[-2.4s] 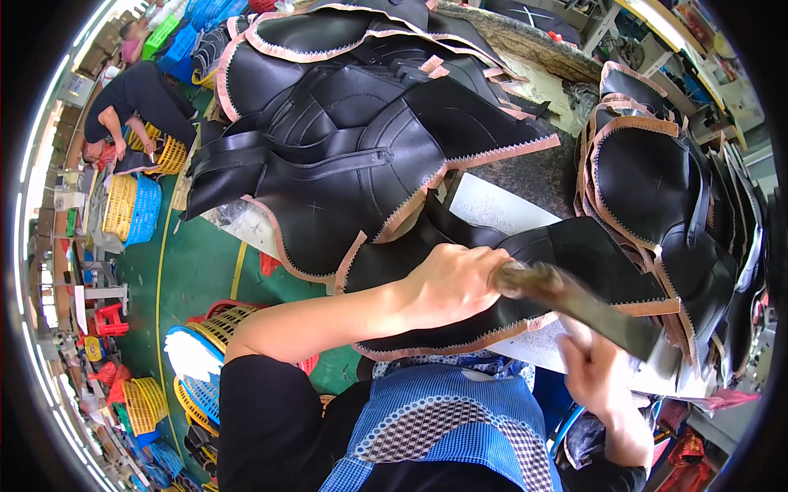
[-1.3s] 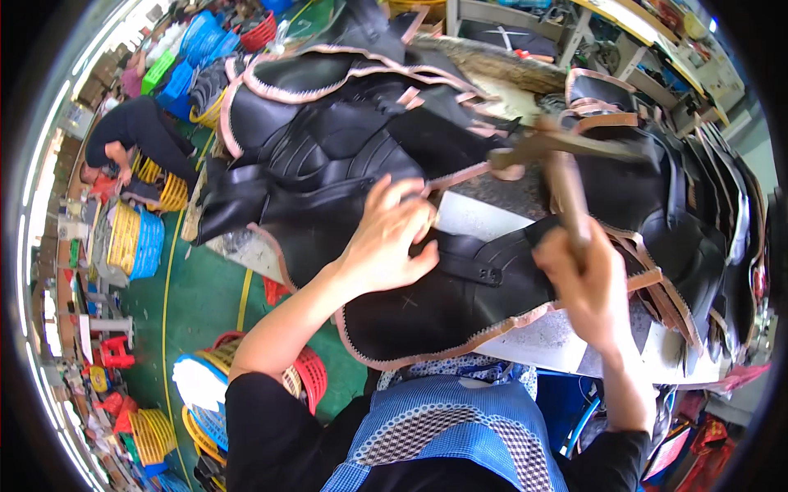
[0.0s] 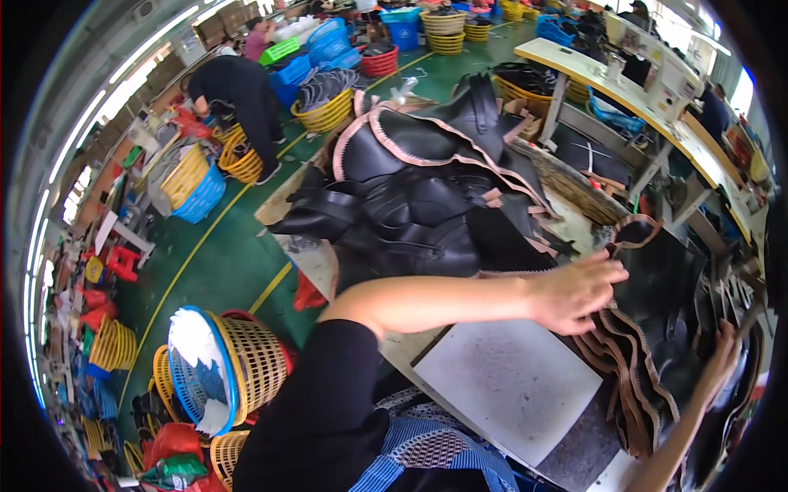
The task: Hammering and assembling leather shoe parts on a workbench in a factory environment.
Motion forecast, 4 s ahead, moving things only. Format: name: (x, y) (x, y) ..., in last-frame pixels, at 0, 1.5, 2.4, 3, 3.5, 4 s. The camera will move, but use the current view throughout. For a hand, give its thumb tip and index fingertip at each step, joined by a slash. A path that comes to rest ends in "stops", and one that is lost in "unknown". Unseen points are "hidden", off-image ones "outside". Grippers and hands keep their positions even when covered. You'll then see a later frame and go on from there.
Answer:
wooden-handled hammer: (746, 322) (687, 424) (617, 405) (531, 438) (546, 436) (607, 442)
small metal hole punch: hidden (532, 266) (491, 352) (494, 373) (504, 389) (500, 375)
black leather boot upper: (425, 250) (436, 326) (474, 401) stops
left hand: (589, 312)/(603, 286) (511, 305)/(504, 301) (495, 368)/(484, 377) (496, 379)/(495, 380) (499, 394)/(497, 386) (500, 382)/(493, 378)
right hand: (730, 338)/(727, 326) (661, 436)/(646, 441) (586, 437)/(588, 434) (525, 466)/(531, 460) (527, 461)/(536, 452) (564, 465)/(554, 477)

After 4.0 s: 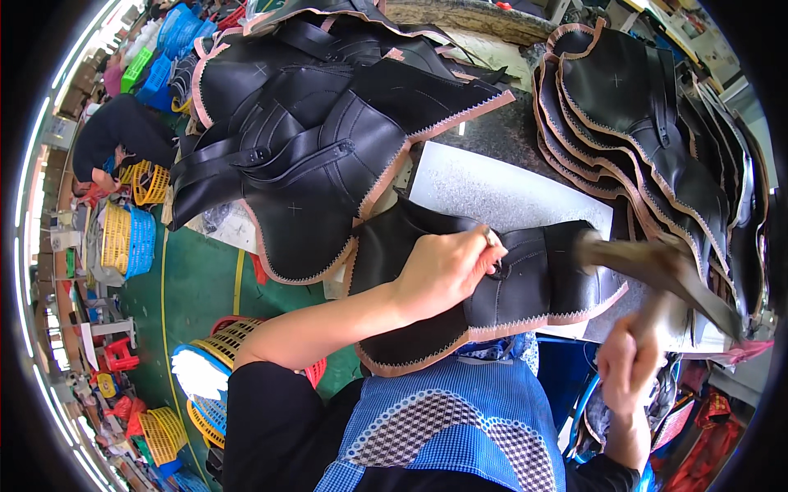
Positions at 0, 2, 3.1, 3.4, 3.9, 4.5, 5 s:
wooden-handled hammer: (659, 289) (571, 304) (583, 201) (519, 199) (705, 116) (754, 208) (745, 250)
small metal hole punch: (495, 246) hidden hidden (413, 368) (362, 308) (307, 233) (475, 296)
black leather boot upper: (478, 289) (475, 288) (463, 280) (458, 296) (652, 121) (654, 128) (654, 128)
black leather boot upper: (339, 166) (339, 166) (339, 166) (339, 166) (339, 166) (380, 201) (485, 256)
left hand: (498, 255)/(488, 253) (495, 269)/(488, 264) (408, 225)/(400, 214) (414, 302)/(440, 301) (433, 225)/(433, 204) (318, 194)/(261, 211) (469, 272)/(466, 264)
right hand: (620, 333)/(613, 350) (582, 341)/(591, 332) (561, 276)/(571, 253) (532, 304)/(553, 277) (689, 150)/(695, 156) (731, 212)/(732, 194) (717, 298)/(696, 303)

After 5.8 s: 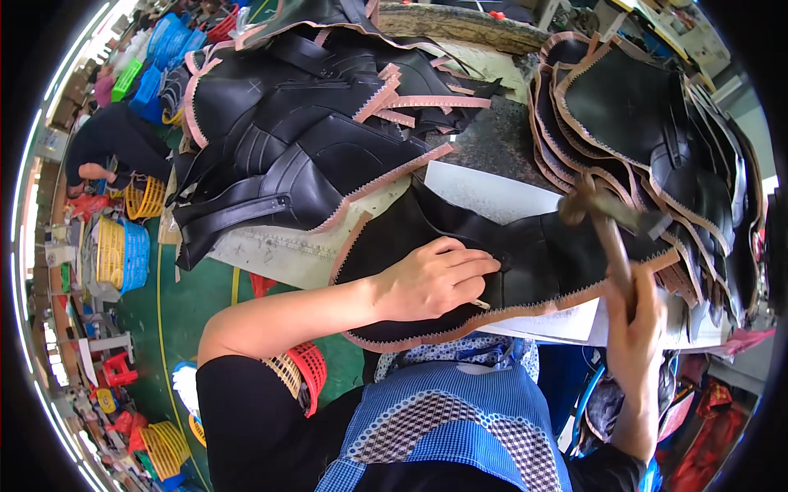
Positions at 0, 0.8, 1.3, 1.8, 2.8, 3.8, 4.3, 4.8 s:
wooden-handled hammer: (607, 234) (572, 210) (572, 210) (572, 210) (572, 210) (577, 208) (611, 256) (619, 266)
small metal hole punch: (479, 303) (480, 294) (476, 293) (479, 293) (474, 297) (499, 236) (485, 234) (490, 229)
black leather boot upper: (492, 271) (486, 275) (483, 272) (484, 271) (483, 271) (482, 279) (476, 283) (480, 277)
left hand: (469, 297)/(471, 287) (468, 289)/(469, 279) (463, 289)/(463, 281) (467, 290)/(466, 281) (464, 290)/(463, 283) (512, 237)/(503, 251) (491, 240)/(489, 244) (496, 235)/(486, 237)
right hand: (613, 287)/(622, 275) (512, 338)/(521, 285) (518, 322)/(527, 266) (496, 313)/(502, 257) (516, 324)/(512, 271) (589, 251)/(594, 219) (603, 301)/(607, 305) (593, 312)/(603, 288)

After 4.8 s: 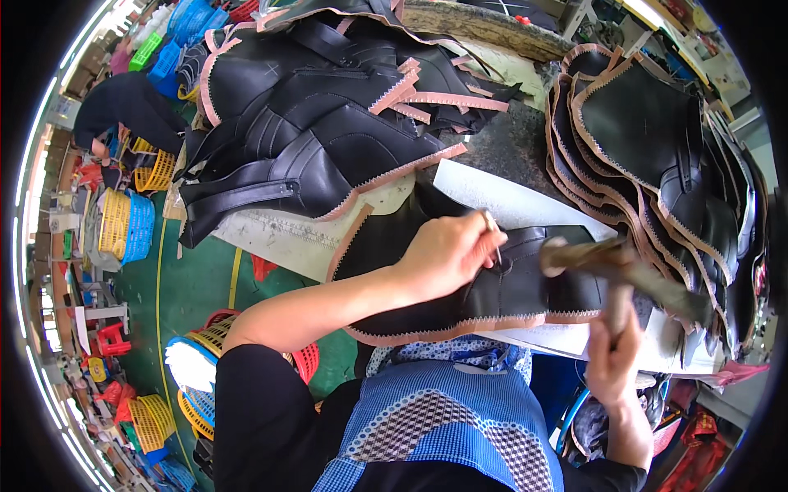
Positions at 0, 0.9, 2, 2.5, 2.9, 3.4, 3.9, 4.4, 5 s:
wooden-handled hammer: (619, 283) (552, 277) (620, 255) (585, 251) (509, 181) (710, 152) (744, 173) hidden (711, 321)
small metal hole punch: (494, 234) (480, 227) (477, 225) (478, 226) (430, 273) (350, 198) (297, 149) (367, 141) (510, 144)
black leather boot upper: (480, 280) (472, 280) (474, 276) (465, 275) (477, 293) (675, 135) (665, 158) stops
black leather boot upper: (316, 172) (316, 172) (316, 172) (316, 172) (316, 172) (316, 172) (323, 168) (313, 142) (488, 284)
left hand: (499, 241)/(490, 241) (487, 233)/(480, 236) (487, 230)/(475, 232) (482, 238)/(475, 237) (422, 261)/(416, 254) (526, 342)/(554, 299) (308, 179)/(282, 157) (261, 192)/(215, 210) (506, 126)/(508, 86)
right hand: (589, 326)/(601, 303) (559, 321)/(574, 323) (594, 299)/(597, 307) (578, 296)/(578, 292) (525, 271)/(530, 237) (697, 179)/(706, 184) (751, 215)/(752, 199) (747, 242)/(733, 243) (677, 366)/(671, 352)

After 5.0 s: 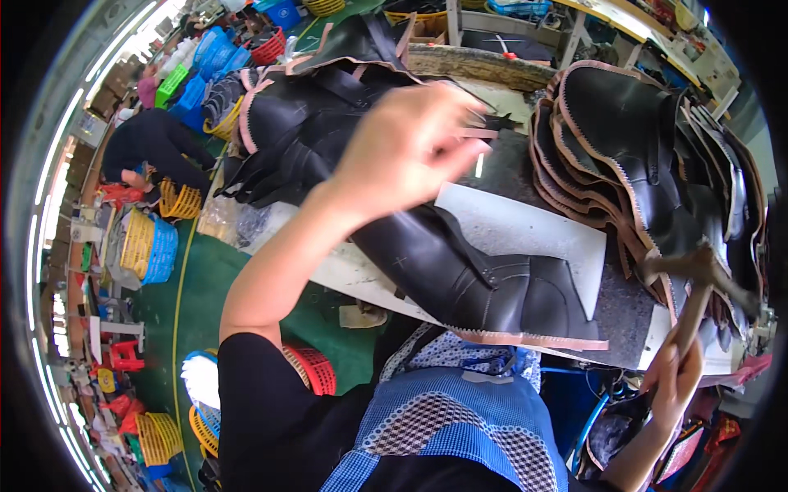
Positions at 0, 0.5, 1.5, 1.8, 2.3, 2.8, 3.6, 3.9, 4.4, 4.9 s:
wooden-handled hammer: (699, 293) (549, 278) (542, 298) (539, 301) (555, 311) (673, 291) (680, 333) (547, 286) (546, 292) (565, 277)
small metal hole punch: (480, 162) (332, 220) (466, 314) (471, 240) (475, 265) (492, 284) (501, 282) (470, 263) (464, 267) (467, 269)
black leather boot upper: (474, 280) (437, 302) (484, 289) (489, 284) (491, 293) (494, 292) (500, 288) (488, 297) (482, 297) (482, 302)
left hand: (476, 149)/(473, 117) (364, 254)/(344, 244) (457, 304)/(453, 297) (471, 246)/(458, 245) (480, 269)/(480, 276) (489, 294)/(485, 288) (497, 290)/(491, 285) (479, 271)/(471, 270) (471, 274)/(469, 275) (473, 277)/(465, 280)
right hand: (673, 345)/(668, 336) (554, 324)/(566, 331) (554, 332)/(567, 332) (550, 333)/(562, 326) (567, 344)/(571, 341) (622, 341)/(620, 373) (627, 366)/(618, 363) (560, 328)/(568, 323) (558, 328)/(570, 326) (564, 319)/(564, 311)

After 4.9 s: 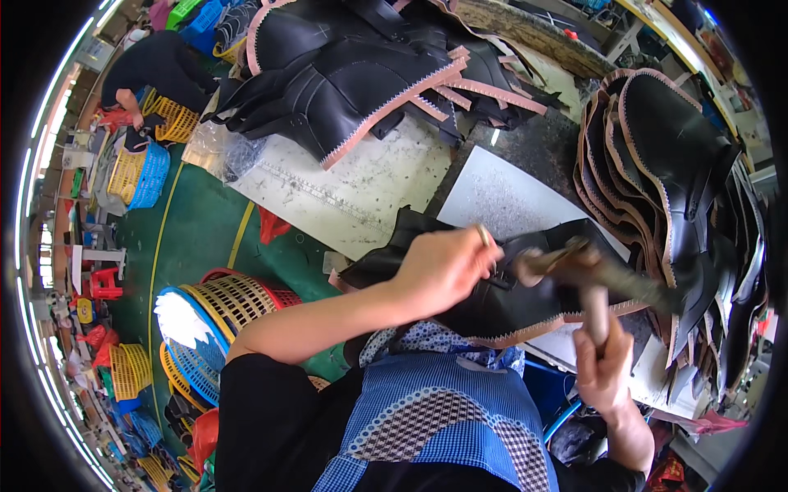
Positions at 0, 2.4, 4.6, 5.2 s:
wooden-handled hammer: (591, 285) (763, 263) (555, 295) (542, 274)
small metal hole punch: (488, 246) (495, 290) hidden (464, 210)
black leather boot upper: (499, 289) (657, 174) stops
black leather boot upper: (335, 96) (455, 174) (457, 257) (448, 259)
left hand: (492, 256)/(482, 257) (500, 266)/(494, 244) (491, 254)/(482, 243) (468, 215)/(467, 222)
right hand: (580, 330)/(580, 321) (734, 269)/(724, 258) (562, 334)/(570, 321) (543, 317)/(557, 327)

